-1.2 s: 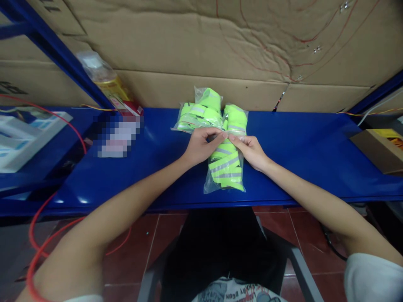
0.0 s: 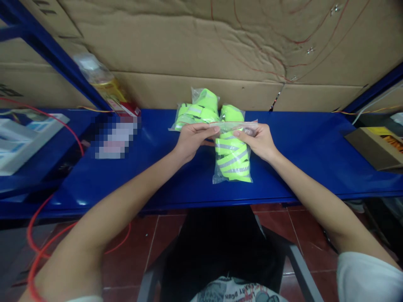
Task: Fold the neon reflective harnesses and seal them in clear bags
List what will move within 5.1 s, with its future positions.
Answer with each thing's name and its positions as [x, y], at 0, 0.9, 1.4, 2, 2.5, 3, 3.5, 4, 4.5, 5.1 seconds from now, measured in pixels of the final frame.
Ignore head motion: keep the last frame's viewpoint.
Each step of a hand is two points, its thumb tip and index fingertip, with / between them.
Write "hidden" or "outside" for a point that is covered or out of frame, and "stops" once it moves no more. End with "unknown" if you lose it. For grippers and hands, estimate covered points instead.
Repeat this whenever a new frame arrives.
clear bag with neon harness: [233, 154] [232, 156] [231, 156] [231, 157] [231, 160] [231, 162] stops
left hand: [222, 128]/[218, 131] [221, 127]/[216, 127] [221, 127]/[215, 129] [221, 127]/[215, 130] [223, 130]/[218, 132] [225, 134]/[221, 136] [224, 134]/[221, 135] [226, 135]/[222, 139] stops

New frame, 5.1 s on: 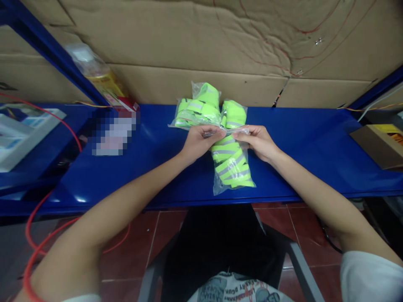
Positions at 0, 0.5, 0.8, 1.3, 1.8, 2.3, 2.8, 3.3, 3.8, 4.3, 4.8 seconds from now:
clear bag with neon harness: [231, 163] [230, 161] [229, 162] [229, 162] [230, 161] [230, 162] [230, 164] [232, 168] [239, 165] stops
right hand: [230, 138]/[231, 134] [233, 128]/[233, 129] [234, 131]/[234, 130] [235, 128]/[235, 128] [236, 128]/[235, 128] [237, 126]/[237, 127] [234, 130]/[234, 130] [229, 135]/[231, 137] [232, 132]/[234, 133] [234, 133]/[239, 132] [235, 133]/[234, 130]

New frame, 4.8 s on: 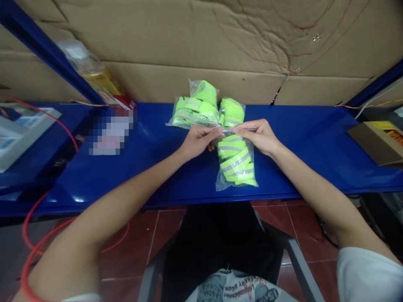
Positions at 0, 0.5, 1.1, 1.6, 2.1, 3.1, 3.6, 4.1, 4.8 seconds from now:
clear bag with neon harness: [236, 159] [237, 156] [250, 105] [252, 109] [280, 115] stops
clear bag with neon harness: [202, 112] [202, 112] [202, 112] [204, 112] [212, 114] [204, 113] [206, 111] stops
clear bag with neon harness: [205, 91] [205, 91] [205, 91] [205, 91] [205, 91] [219, 103] [228, 101] [231, 107] [240, 101]
clear bag with neon harness: [232, 112] [232, 112] [232, 112] [232, 112] [232, 112] [237, 110] [245, 109] [252, 109] [258, 109]
left hand: [226, 129]/[224, 138] [218, 116]/[221, 137] [211, 118]/[209, 129] [209, 125]/[199, 103] [218, 131]/[218, 106] [207, 128]/[206, 121] [205, 127]/[206, 116] [203, 127]/[204, 114] [223, 145]/[218, 116]
right hand: [233, 131]/[232, 129] [238, 125]/[236, 130] [256, 115]/[257, 115] [245, 129]/[246, 108] [227, 136]/[225, 112] [224, 127]/[220, 111] [233, 122]/[230, 107] [231, 130]/[230, 111] [217, 154]/[218, 118]

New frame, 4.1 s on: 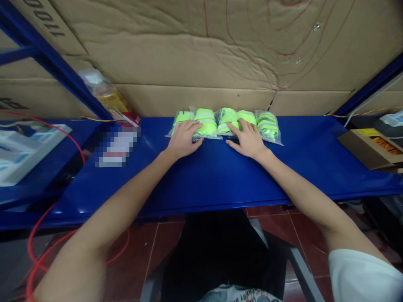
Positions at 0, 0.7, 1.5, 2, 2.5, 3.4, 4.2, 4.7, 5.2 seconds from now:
clear bag with neon harness: [206, 123] [206, 122] [206, 122] [205, 119] [216, 118] [223, 128] [226, 126] [219, 130] [212, 131]
left hand: [203, 138]/[204, 126] [222, 154]/[216, 127] [205, 139]/[213, 130] [203, 128]/[206, 117] [198, 119]/[198, 116] [221, 138]/[213, 138] [221, 146]/[219, 145] [187, 119]/[183, 117] [163, 117]/[146, 119]
right hand: [229, 140]/[228, 123] [216, 163]/[217, 129] [220, 149]/[219, 130] [224, 141]/[228, 131] [234, 126]/[246, 100] [220, 141]/[227, 145] [223, 147]/[225, 145] [225, 147]/[224, 149] [221, 148]/[220, 147]

